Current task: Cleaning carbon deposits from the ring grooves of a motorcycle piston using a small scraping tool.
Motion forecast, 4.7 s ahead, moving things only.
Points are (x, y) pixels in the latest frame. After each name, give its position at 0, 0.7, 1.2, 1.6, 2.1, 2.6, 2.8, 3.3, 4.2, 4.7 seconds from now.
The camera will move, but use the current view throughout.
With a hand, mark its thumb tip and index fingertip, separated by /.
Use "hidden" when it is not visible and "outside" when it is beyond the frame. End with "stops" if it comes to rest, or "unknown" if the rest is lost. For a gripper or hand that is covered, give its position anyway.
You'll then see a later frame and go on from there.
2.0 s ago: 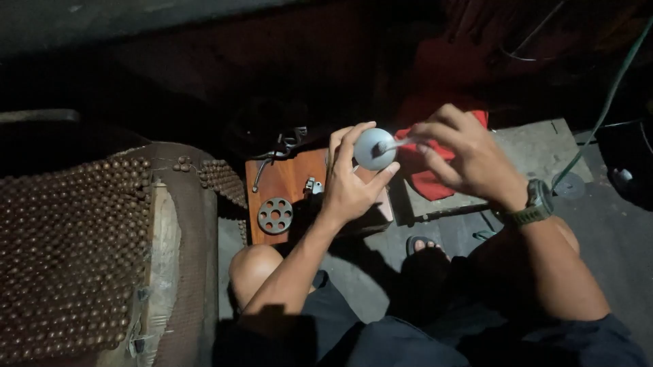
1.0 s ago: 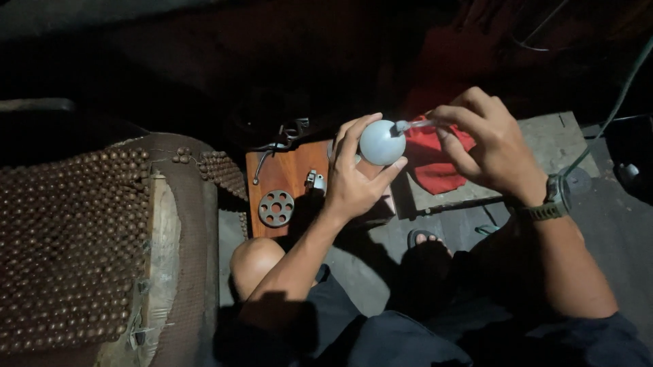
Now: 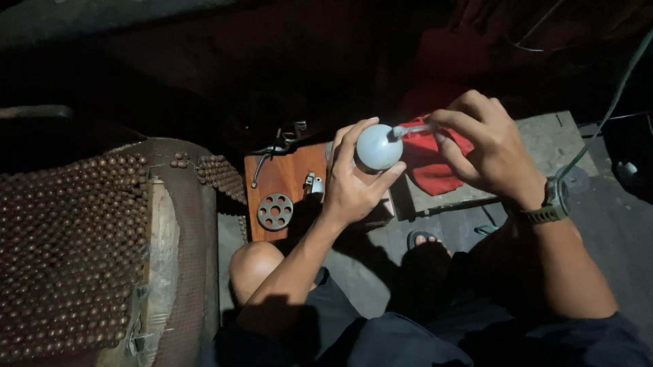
small clear-handled brush: (418, 128) (417, 129) (406, 152) (409, 142) (415, 134) (408, 146) (410, 141) (410, 143) (406, 152) (416, 137)
right hand: (442, 135)/(432, 118) (440, 136)/(430, 122) (430, 155)/(419, 138) (435, 148)/(427, 133) (443, 141)/(433, 122) (434, 150)/(425, 134) (439, 148)/(427, 132) (439, 149)/(426, 133) (432, 155)/(421, 138) (443, 145)/(432, 125)

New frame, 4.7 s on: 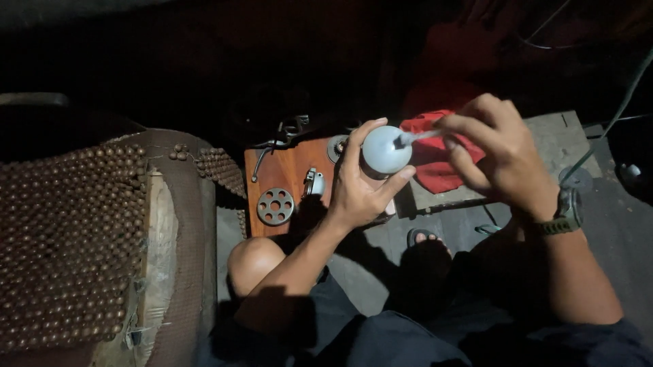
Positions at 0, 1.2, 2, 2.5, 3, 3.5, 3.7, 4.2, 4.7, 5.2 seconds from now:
small clear-handled brush: (424, 135) (415, 155) (417, 149) (418, 146) (423, 140) (415, 155) (420, 147) (418, 149) (413, 159) (418, 152)
right hand: (452, 144)/(442, 123) (440, 156)/(426, 140) (450, 154)/(437, 137) (448, 152)/(437, 132) (451, 144)/(440, 128) (441, 158)/(429, 139) (447, 150)/(437, 133) (445, 152)/(434, 136) (441, 160)/(426, 142) (443, 154)/(430, 140)

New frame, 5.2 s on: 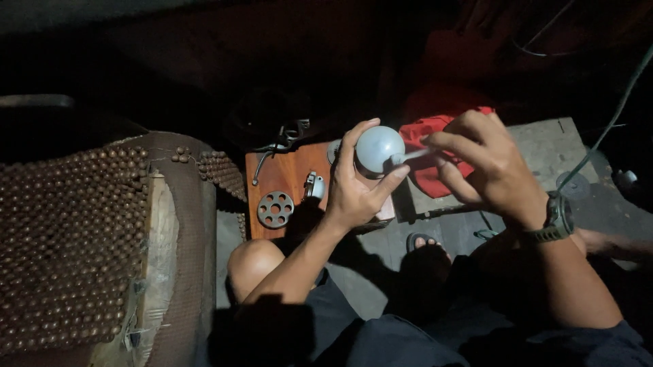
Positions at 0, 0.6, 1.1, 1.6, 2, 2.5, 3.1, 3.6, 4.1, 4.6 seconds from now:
small clear-handled brush: (416, 154) (415, 158) (417, 155) (417, 155) (420, 153) (430, 143) (422, 151) stops
right hand: (441, 156)/(428, 142) (443, 161)/(429, 142) (442, 161)/(430, 142) (441, 157)/(430, 142) (445, 156)/(433, 139) (454, 144)/(444, 129) (449, 153)/(436, 137) (444, 156)/(433, 139) stops

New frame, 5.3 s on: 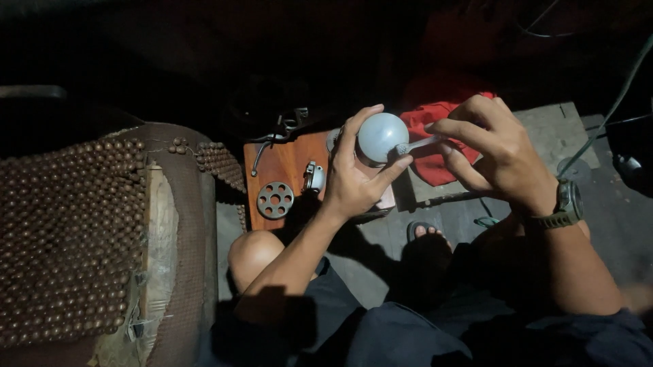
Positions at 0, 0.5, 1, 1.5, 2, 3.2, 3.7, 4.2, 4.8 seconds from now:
small clear-handled brush: (421, 143) (423, 141) (420, 147) (428, 132) (429, 135) (428, 133) (419, 149) (431, 132) (431, 129)
right hand: (445, 144)/(432, 128) (450, 142)/(437, 126) (444, 146)/(432, 132) (455, 136)/(446, 118) (457, 135)/(446, 120) (459, 134)/(448, 118) (444, 146)/(433, 133) (461, 137)/(450, 120) (461, 134)/(453, 115)

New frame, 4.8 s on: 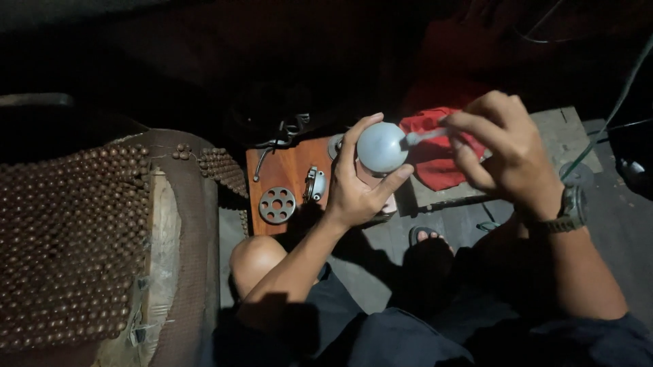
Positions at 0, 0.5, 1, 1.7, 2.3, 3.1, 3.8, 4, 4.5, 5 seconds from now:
small clear-handled brush: (431, 135) (421, 145) (416, 153) (420, 150) (420, 144) (424, 137) (418, 146) (418, 148) (412, 158) (421, 145)
left hand: (408, 171)/(378, 120) (404, 167)/(373, 117) (408, 170)/(379, 119) (405, 170)/(381, 120) (391, 165)/(378, 119) (364, 151)/(366, 115) (356, 156)/(361, 114) (358, 152)/(366, 115) stops
right hand: (460, 139)/(452, 120) (448, 148)/(438, 129) (443, 154)/(433, 137) (442, 151)/(435, 135) (442, 145)/(433, 133) (450, 141)/(439, 127) (443, 154)/(427, 133) (441, 153)/(422, 132) (439, 160)/(415, 141) (451, 150)/(428, 129)

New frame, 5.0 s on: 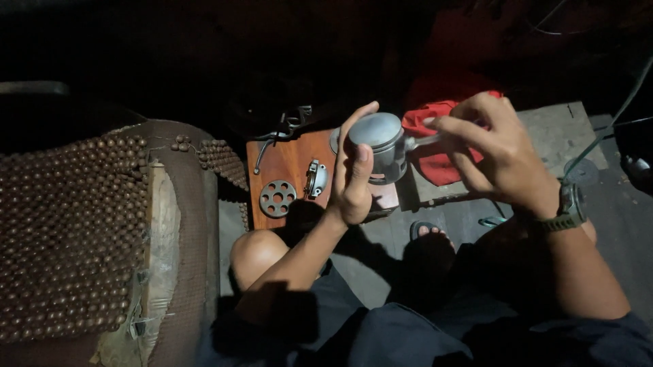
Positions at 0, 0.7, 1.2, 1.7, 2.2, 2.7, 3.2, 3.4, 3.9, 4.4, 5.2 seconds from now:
silver motorcycle piston: (379, 147) (380, 149) (379, 147) (376, 147) (377, 148) (377, 147) (377, 148) (377, 147) (379, 130) (372, 123) (362, 112)
small clear-handled brush: (428, 140) (430, 136) (419, 147) (421, 138) (416, 146) (424, 136) (423, 137) (429, 126) (431, 109) (408, 128) (410, 105)
left hand: (364, 150)/(372, 110) (367, 150)/(374, 110) (364, 147)/(373, 110) (360, 146)/(373, 107) (361, 145)/(373, 109) (358, 144)/(373, 108) (359, 146)/(372, 110) (367, 149)/(372, 107) (403, 157)/(362, 101) (396, 149)/(351, 96) (385, 133)/(345, 84)
right hand: (458, 146)/(435, 124) (457, 143)/(437, 118) (440, 148)/(418, 129) (444, 140)/(421, 118) (435, 145)/(413, 128) (445, 138)/(422, 116) (447, 140)/(424, 117) (466, 131)/(436, 107) (457, 129)/(436, 94) (426, 139)/(409, 112) (435, 113)/(412, 90)

